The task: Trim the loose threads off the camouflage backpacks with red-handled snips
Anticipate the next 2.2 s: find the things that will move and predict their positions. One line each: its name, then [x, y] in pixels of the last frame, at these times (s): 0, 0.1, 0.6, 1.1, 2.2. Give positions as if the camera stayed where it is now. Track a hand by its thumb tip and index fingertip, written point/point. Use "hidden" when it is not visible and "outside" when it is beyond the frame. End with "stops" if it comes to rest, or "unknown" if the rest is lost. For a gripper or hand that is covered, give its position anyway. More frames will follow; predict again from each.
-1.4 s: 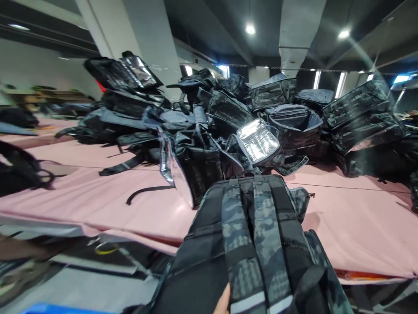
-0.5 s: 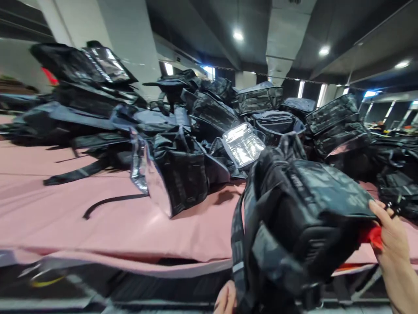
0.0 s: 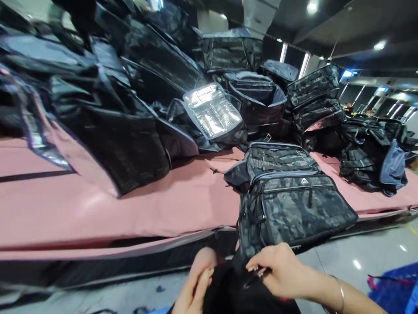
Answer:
camouflage backpack: [287, 199] [288, 198] [285, 199] [281, 196] [277, 187]
red-handled thread snips: [256, 274] [272, 269] [305, 253] [302, 228] hidden
right hand: [262, 275]/[248, 277] [273, 268]/[259, 265] [301, 253]/[292, 233] [300, 232]/[295, 219] [256, 213]/[258, 211]

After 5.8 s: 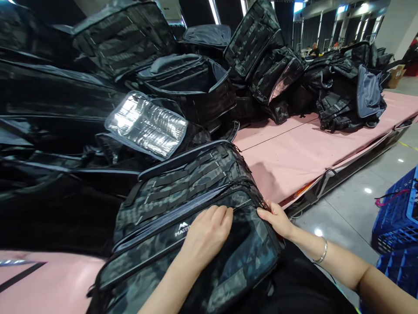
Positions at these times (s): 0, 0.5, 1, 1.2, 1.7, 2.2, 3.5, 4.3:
camouflage backpack: [189, 225] [198, 223] [194, 221] [194, 221] [193, 223] [195, 221] [194, 220] [183, 227]
red-handled thread snips: [265, 206] [266, 205] [265, 206] [265, 206] [264, 209] [265, 209] [269, 211] [256, 292]
left hand: [225, 218]/[232, 216] [214, 209]/[213, 209] [232, 212]/[237, 207] [235, 211]/[237, 210] [236, 211]/[234, 216] [233, 203]/[232, 210] [209, 253]/[210, 255] [197, 224]/[202, 212]
right hand: [258, 211]/[260, 213] [258, 208]/[258, 210] [258, 210]/[259, 213] [258, 210]/[261, 213] [256, 213]/[261, 216] [257, 210]/[261, 213] [258, 215]/[266, 210] [252, 298]/[237, 268]

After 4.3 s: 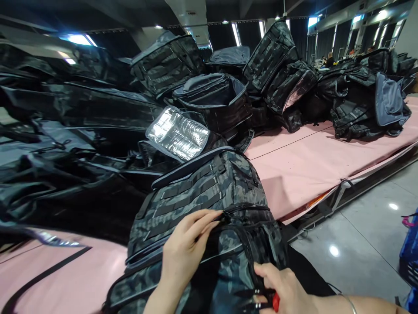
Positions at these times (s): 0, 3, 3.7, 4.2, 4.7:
camouflage backpack: [202, 227] [197, 264] [220, 239] [212, 245] [219, 243]
red-handled thread snips: [265, 300] [285, 274] [261, 196] [221, 224] [223, 222]
left hand: [214, 225]/[219, 214] [155, 253]/[158, 253] [209, 232]/[213, 237] [202, 250]/[206, 251] [200, 235]/[207, 233]
right hand: [261, 306]/[247, 273] [274, 277]/[270, 259] [250, 192]/[246, 195] [202, 234]/[220, 230] [203, 232]/[219, 227]

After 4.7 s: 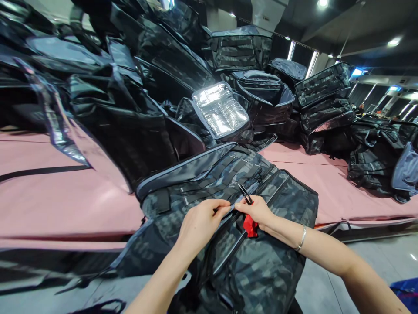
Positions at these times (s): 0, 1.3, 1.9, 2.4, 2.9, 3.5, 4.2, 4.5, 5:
camouflage backpack: [238, 222] [235, 223] [237, 226] [256, 208] [254, 202] [255, 201] [252, 202] [248, 205] [248, 210]
red-handled thread snips: [248, 205] [241, 208] [282, 287] [333, 230] [289, 261] [218, 261] [254, 235] [264, 262] [264, 274]
left hand: [227, 207]/[229, 208] [222, 202]/[222, 210] [161, 304]/[167, 281] [235, 275]/[241, 260] [204, 244]/[203, 240] [194, 249]/[195, 253] [207, 225]/[219, 216] [214, 248]/[215, 254] [196, 282]/[198, 280]
right hand: [232, 206]/[241, 209] [236, 210]/[239, 211] [277, 289]/[268, 288] [323, 230]/[318, 216] [286, 256]/[287, 242] [218, 264]/[215, 253] [249, 239]/[252, 223] [263, 258]/[256, 252] [255, 286]/[255, 267]

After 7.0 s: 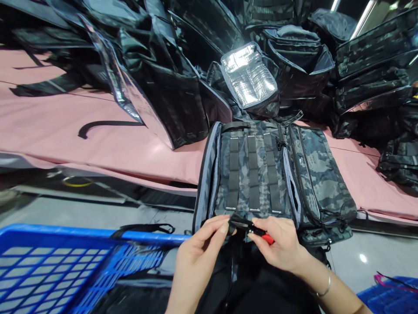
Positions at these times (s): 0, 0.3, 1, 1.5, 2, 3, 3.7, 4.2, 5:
red-handled thread snips: [255, 230] [256, 230] [266, 225] [259, 237] [266, 230] [264, 231] [263, 222] [257, 221] [261, 228]
left hand: [228, 228]/[230, 224] [226, 231]/[230, 229] [228, 234]/[232, 234] [229, 234]/[232, 234] [229, 235]/[233, 234] [235, 236]/[240, 237] [236, 234]/[244, 234] [236, 227]/[236, 230] [224, 220]/[222, 228]
right hand: [252, 237]/[250, 227] [253, 238]/[250, 228] [259, 229]/[259, 222] [254, 243]/[252, 232] [260, 237]/[260, 228] [259, 240]/[259, 227] [248, 220]/[253, 231] [248, 226]/[253, 232] [255, 233]/[255, 221]

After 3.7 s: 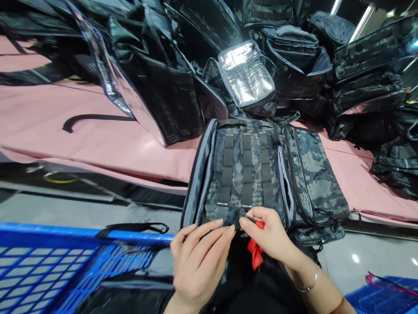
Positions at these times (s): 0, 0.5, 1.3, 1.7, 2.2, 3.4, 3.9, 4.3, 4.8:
camouflage backpack: [266, 179] [266, 179] [266, 179] [266, 179] [267, 180] [264, 182] [268, 192] [264, 188] [289, 185]
red-handled thread snips: [255, 223] [249, 222] [251, 229] [247, 229] [253, 228] [269, 238] [267, 239] [282, 217] [301, 186]
left hand: [226, 236]/[235, 235] [226, 228]/[226, 231] [213, 221]/[212, 229] [215, 222]/[214, 228] [217, 222]/[215, 226] [223, 226]/[228, 226] [238, 171]/[238, 169] [239, 125]/[239, 128] [232, 116]/[226, 130]
right hand: [239, 221]/[244, 232] [239, 227]/[244, 233] [245, 235]/[246, 222] [242, 237]/[242, 224] [246, 234]/[245, 224] [264, 243]/[266, 235] [263, 244]/[264, 240] unknown

